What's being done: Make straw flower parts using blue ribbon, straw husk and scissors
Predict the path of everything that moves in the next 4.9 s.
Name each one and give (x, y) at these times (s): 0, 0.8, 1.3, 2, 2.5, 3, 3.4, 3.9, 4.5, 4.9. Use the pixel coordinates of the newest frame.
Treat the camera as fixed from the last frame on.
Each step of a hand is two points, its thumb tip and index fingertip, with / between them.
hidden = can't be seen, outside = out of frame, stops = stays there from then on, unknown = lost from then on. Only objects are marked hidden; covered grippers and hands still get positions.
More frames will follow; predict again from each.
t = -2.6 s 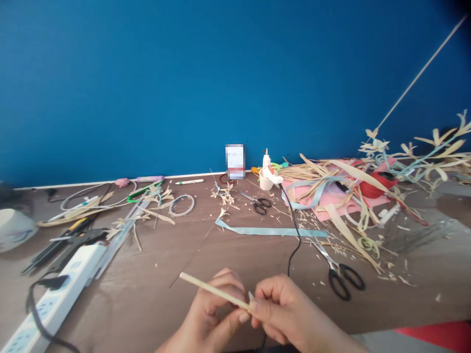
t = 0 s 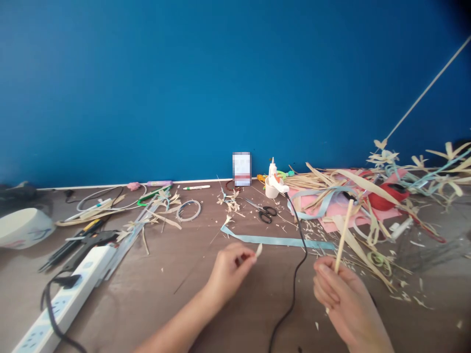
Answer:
thin straw strip: (341, 245) (355, 256) (358, 254) (363, 227) (353, 224) (370, 227) (270, 276) (276, 249) (273, 251) (280, 242)
small husk petal: (259, 251) (258, 219) stops
wide tapered straw husk: (349, 235) (349, 235) (349, 235) (349, 235) (346, 233) (355, 234) (274, 315) (251, 263) (244, 265) (253, 269)
left hand: (254, 258)/(257, 262) (254, 222)/(254, 223) (251, 225)/(253, 227) (252, 228)/(256, 225) (261, 265)/(269, 261) (251, 291)/(259, 290) (260, 270)/(273, 287) (253, 263)/(250, 266) (250, 268)/(249, 273) (256, 274)/(253, 281)
right hand: (318, 262)/(318, 269) (333, 273)/(331, 278) (336, 272)/(334, 277) (364, 246)/(364, 245) (357, 248)/(357, 249) (367, 244)/(368, 247) (297, 283)/(283, 286) (265, 276)/(263, 276) (260, 277)/(264, 288) (265, 270)/(269, 279)

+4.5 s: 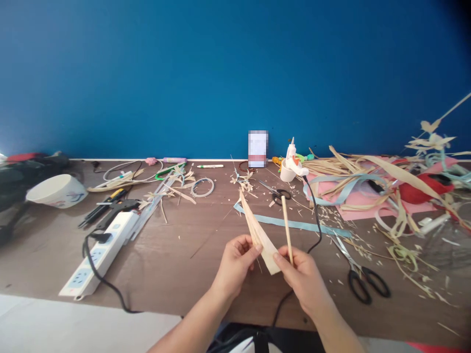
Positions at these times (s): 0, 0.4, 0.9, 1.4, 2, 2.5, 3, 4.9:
thin straw strip: (287, 231) (296, 224) (289, 227) (291, 229) (284, 228) (295, 233) (313, 233) (369, 239)
wide tapered straw husk: (261, 240) (271, 245) (270, 245) (269, 251) (266, 255) (271, 254) (268, 252) (256, 249)
left hand: (264, 245)/(262, 249) (270, 250)/(266, 257) (267, 247)/(264, 253) (264, 256)/(264, 264) (262, 253)/(261, 261) (263, 256)/(258, 268) (263, 257)/(256, 270) (257, 244)/(256, 246)
right hand: (273, 253)/(276, 264) (278, 248)/(282, 257) (276, 256)/(282, 258) (271, 258)/(279, 263) (267, 254)/(271, 261) (275, 263)/(284, 272) (289, 260)/(288, 262) (377, 263)/(371, 250)

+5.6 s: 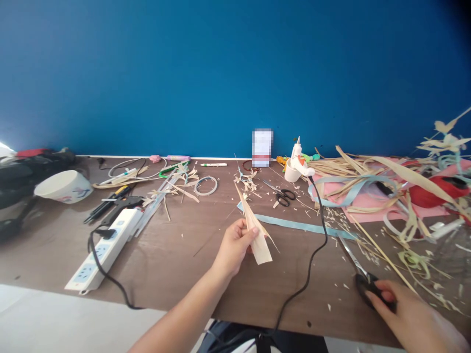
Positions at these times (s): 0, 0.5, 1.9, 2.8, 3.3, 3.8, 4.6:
wide tapered straw husk: (255, 233) (257, 220) (254, 222) (257, 225) stops
large black-handled scissors: (364, 277) (321, 291) (286, 280) (288, 280) (289, 279) (290, 277) (293, 279)
left hand: (258, 227)/(254, 230) (261, 214)/(258, 216) (255, 214)/(253, 216) (257, 217)/(259, 221) stops
right hand: (370, 289)/(378, 287) (317, 306)/(322, 309) (284, 289)/(294, 298) (286, 287)/(296, 296) (289, 289)/(298, 295) (289, 290)/(298, 293) (293, 292)/(304, 300)

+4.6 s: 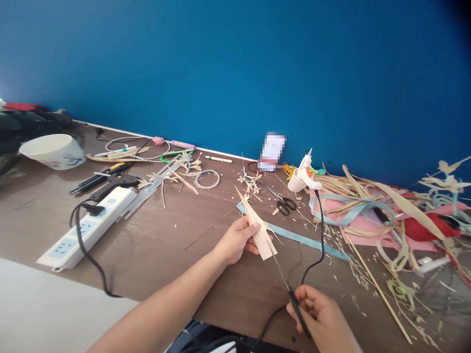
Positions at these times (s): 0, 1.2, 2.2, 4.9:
wide tapered straw husk: (260, 231) (260, 228) (265, 236) (271, 231)
large black-handled scissors: (291, 292) (291, 296) (301, 293) (287, 287)
left hand: (262, 223)/(260, 227) (265, 225)/(261, 226) (268, 234)/(270, 242) (265, 240)/(270, 236)
right hand: (285, 305)/(295, 314) (285, 311)/(299, 319) (297, 302)/(308, 310) (282, 291)/(286, 303)

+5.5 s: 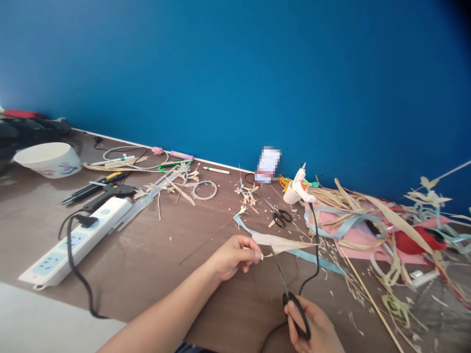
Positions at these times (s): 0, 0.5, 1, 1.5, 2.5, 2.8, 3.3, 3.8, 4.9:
wide tapered straw husk: (278, 244) (269, 247) (317, 286) stops
large black-handled scissors: (288, 296) (283, 302) (288, 307) (294, 312) (292, 308) (291, 306) (296, 311) (304, 317) (305, 312)
small husk petal: (260, 256) (241, 245) (264, 258) (263, 260) (260, 254) (261, 255) (261, 256) (259, 262) (259, 269)
left hand: (262, 256)/(260, 257) (242, 244)/(243, 244) (265, 258)/(262, 258) (262, 261)/(261, 260) (267, 259)/(263, 261) (265, 254)/(262, 259) (263, 254)/(261, 258) (262, 263)/(259, 266) (260, 273)/(259, 273)
right hand: (287, 299)/(288, 314) (283, 302)/(279, 321) unknown

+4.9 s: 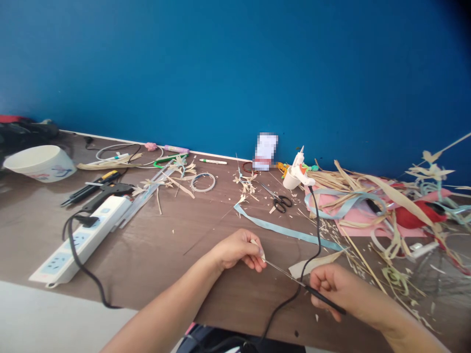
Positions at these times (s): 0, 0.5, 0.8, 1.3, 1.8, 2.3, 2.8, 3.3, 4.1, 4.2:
large black-handled scissors: (308, 288) (309, 292) (339, 290) (345, 291) (332, 276) (333, 279) (304, 278) (290, 275) stops
small husk petal: (261, 253) (264, 241) (265, 238) (267, 243) (265, 241) (266, 242) (268, 244) stops
left hand: (263, 256)/(261, 257) (264, 237)/(266, 243) (265, 234)/(265, 240) (267, 238)/(258, 240) (269, 239)/(264, 239) (268, 235)/(265, 242) stops
right hand: (307, 296)/(317, 298) (311, 311)/(318, 310) (335, 308)/(336, 305) (342, 296)/(353, 303) (332, 284)/(344, 289) (336, 286)/(346, 295) (303, 293)/(308, 292) (293, 289)/(296, 287) (294, 287)/(297, 289) (294, 287)/(298, 291)

